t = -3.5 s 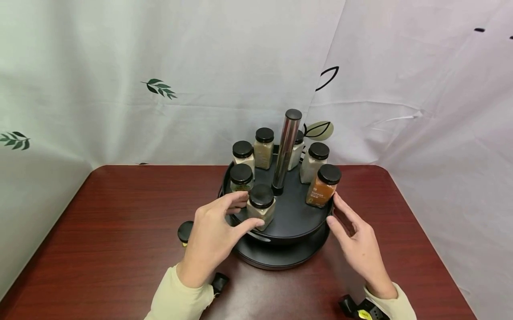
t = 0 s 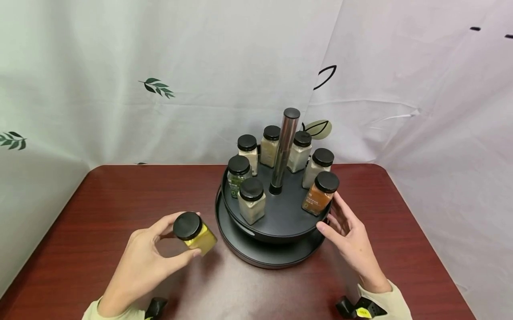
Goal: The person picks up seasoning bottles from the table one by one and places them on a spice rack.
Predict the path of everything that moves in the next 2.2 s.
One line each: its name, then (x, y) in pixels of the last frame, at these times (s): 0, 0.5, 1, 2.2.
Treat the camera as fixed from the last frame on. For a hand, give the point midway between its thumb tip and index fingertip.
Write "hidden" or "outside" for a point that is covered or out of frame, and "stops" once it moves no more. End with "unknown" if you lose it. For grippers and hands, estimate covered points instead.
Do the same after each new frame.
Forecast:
yellow spice jar with black lid: (195, 234) (211, 224) (248, 219) (287, 207)
left hand: (192, 237) (209, 231) (245, 225) (285, 207)

